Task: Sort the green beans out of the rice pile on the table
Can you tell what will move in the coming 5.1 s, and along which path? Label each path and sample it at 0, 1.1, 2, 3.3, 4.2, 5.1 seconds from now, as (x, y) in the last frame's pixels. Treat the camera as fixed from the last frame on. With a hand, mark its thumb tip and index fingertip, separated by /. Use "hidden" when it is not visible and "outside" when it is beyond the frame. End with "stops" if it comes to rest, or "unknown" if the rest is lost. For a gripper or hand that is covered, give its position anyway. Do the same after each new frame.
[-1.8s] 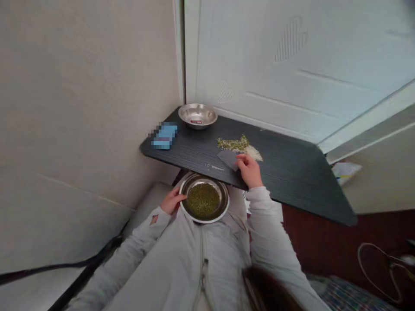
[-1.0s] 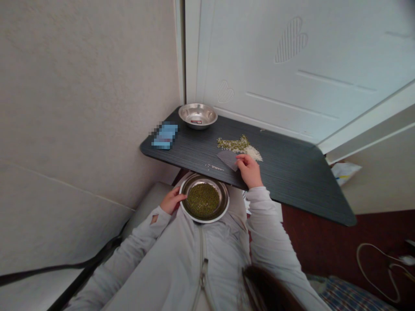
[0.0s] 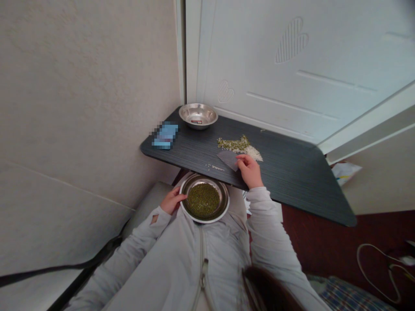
clear plastic semicircular scraper: (228, 160) (229, 160) (229, 160) (226, 158) (227, 168) (258, 162)
right hand: (240, 161)/(236, 158) (239, 162)/(236, 158) (240, 162)/(236, 159) (235, 163)/(233, 159) (234, 174)/(232, 171) (263, 167)/(262, 164)

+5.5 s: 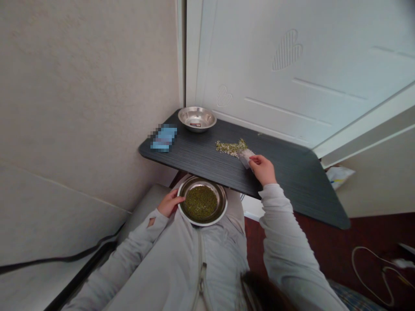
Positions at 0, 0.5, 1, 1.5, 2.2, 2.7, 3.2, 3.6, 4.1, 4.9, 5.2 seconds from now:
clear plastic semicircular scraper: (246, 158) (244, 153) (231, 149) (223, 149) (216, 157) (222, 157) (225, 160) (223, 163) (227, 165) (230, 165) (226, 164)
right hand: (251, 162)/(249, 160) (251, 156)/(250, 151) (235, 149)/(233, 144) (231, 153)/(228, 151) (228, 163)/(225, 161) (234, 160)/(232, 159) (235, 165)/(234, 163) (234, 167)/(232, 164) (241, 165)/(238, 164) (242, 163)/(239, 164) (237, 165)/(235, 165)

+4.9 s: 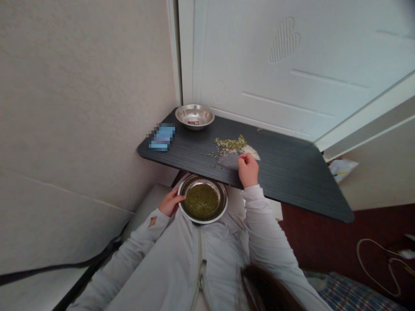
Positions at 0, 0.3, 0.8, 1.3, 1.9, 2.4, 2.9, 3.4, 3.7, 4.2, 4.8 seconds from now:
steel bowl of green beans: (202, 199) (203, 198) (203, 198) (203, 198) (203, 199) (204, 200) (204, 201) (210, 202) stops
clear plastic semicircular scraper: (229, 162) (225, 161) (230, 159) (223, 161) (215, 165) (214, 166) (213, 169) (214, 170) (214, 171) (214, 173) (227, 156)
left hand: (187, 196)/(187, 189) (186, 197)/(187, 188) (186, 197)/(187, 189) (186, 196)/(187, 189) (186, 197)/(188, 189) (187, 197)/(188, 189) (187, 197)/(189, 190) (191, 198)/(195, 190) stops
right hand: (241, 160)/(239, 161) (236, 162)/(234, 162) (241, 160)/(240, 159) (233, 163)/(231, 161) (228, 168)/(226, 165) (227, 169)/(224, 166) (225, 170)/(223, 168) (224, 170)/(223, 169) (224, 170)/(222, 169) (224, 172)/(222, 172) (236, 160)/(236, 160)

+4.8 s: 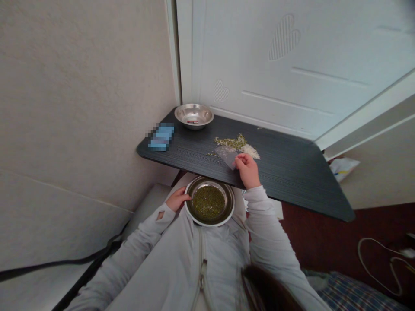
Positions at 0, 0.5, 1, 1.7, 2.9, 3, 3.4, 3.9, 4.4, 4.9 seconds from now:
steel bowl of green beans: (209, 200) (202, 196) stops
clear plastic semicircular scraper: (226, 155) (223, 154) (217, 154) (214, 157) (213, 158) (213, 157) (208, 155) (204, 158) (203, 160) (202, 165)
left hand: (191, 198)/(194, 190) (184, 196)/(186, 187) stops
right hand: (236, 159)/(236, 159) (232, 155)/(232, 155) (227, 157)/(225, 156) (225, 159)/(223, 157) (224, 160)/(222, 158) (224, 159)/(222, 157) (217, 156)/(215, 154) (215, 157)/(212, 154) (215, 160)/(211, 157) (213, 164)/(211, 163)

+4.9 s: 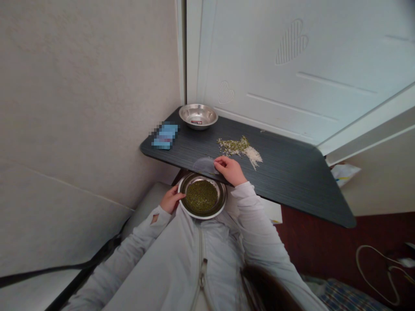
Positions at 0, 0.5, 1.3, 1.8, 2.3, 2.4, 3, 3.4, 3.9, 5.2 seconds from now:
clear plastic semicircular scraper: (205, 165) (204, 168) (215, 151) (214, 153) (213, 153) (214, 154) (216, 154) (222, 161) (221, 163) (206, 156)
right hand: (216, 165)/(214, 163) (215, 168)/(215, 169) (225, 154)/(223, 152) (224, 155)/(223, 154) (224, 155)/(223, 154) (224, 156)/(222, 155) (228, 157)/(227, 156) (235, 162)/(234, 162) (233, 163)/(231, 163) (217, 158)/(215, 158)

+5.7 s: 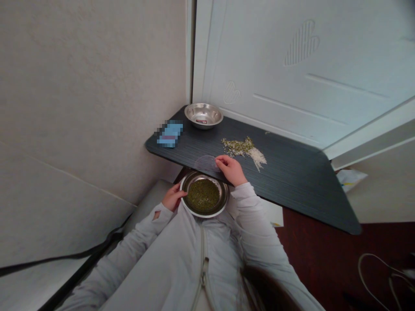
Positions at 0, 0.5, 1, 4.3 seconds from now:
clear plastic semicircular scraper: (206, 163) (206, 163) (207, 163) (238, 142)
right hand: (217, 162)/(215, 162) (217, 162)/(215, 162) (218, 162)/(215, 162) (247, 151)/(246, 152)

